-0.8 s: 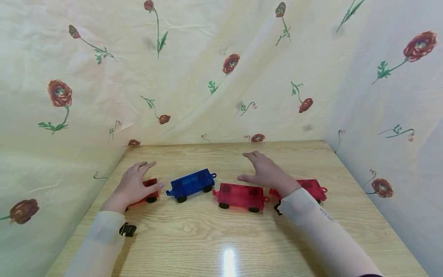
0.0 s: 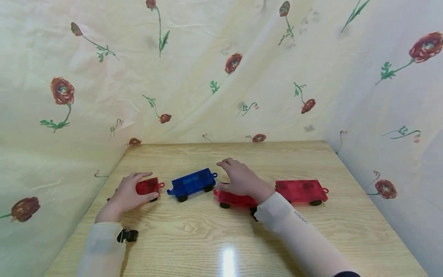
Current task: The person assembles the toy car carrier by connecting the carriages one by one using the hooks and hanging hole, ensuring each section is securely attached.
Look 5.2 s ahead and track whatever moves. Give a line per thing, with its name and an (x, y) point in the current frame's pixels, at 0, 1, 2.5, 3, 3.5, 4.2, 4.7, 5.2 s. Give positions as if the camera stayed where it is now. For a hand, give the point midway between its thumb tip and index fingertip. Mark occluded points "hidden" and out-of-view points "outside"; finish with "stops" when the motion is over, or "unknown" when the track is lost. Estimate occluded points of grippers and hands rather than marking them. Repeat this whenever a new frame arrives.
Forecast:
right hand: (224, 176) (204, 184) stops

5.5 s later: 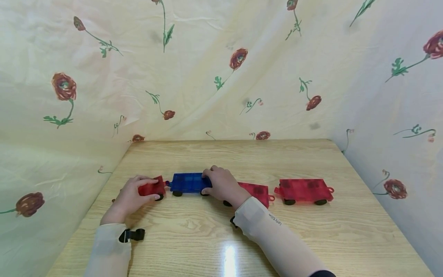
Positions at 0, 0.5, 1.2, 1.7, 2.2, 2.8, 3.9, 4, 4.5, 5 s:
blue toy carriage: (191, 182) (191, 183) (191, 185) (191, 184) (191, 184) (195, 185) (193, 195) stops
pinkish-red toy carriage: (248, 191) (248, 191) (248, 191) (248, 191) (248, 191) (248, 194) (250, 200) stops
left hand: (166, 188) (164, 189) (165, 188) (169, 178) (196, 179) (212, 186) (211, 196) stops
right hand: (209, 185) (208, 186) (209, 187) (218, 184) (235, 184) (250, 194) (255, 205) stops

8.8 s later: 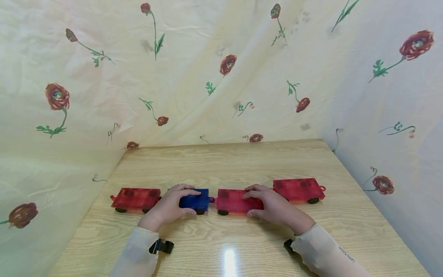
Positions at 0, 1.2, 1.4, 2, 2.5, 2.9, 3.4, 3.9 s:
pinkish-red toy carriage: (239, 201) (240, 201) (240, 201) (241, 202) (242, 202) (241, 199) (244, 193) (245, 191)
left hand: (205, 203) (220, 193) (229, 193) (250, 199) (258, 206) (257, 201) (261, 195) (262, 193)
right hand: (252, 207) (263, 198) (272, 193) (286, 187) (290, 187) (291, 190) stops

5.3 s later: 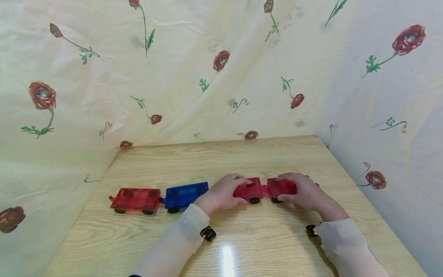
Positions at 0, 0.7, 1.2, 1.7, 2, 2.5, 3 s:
left hand: (258, 192) (256, 194) (251, 193) (229, 192) (209, 194) (190, 197) (188, 196)

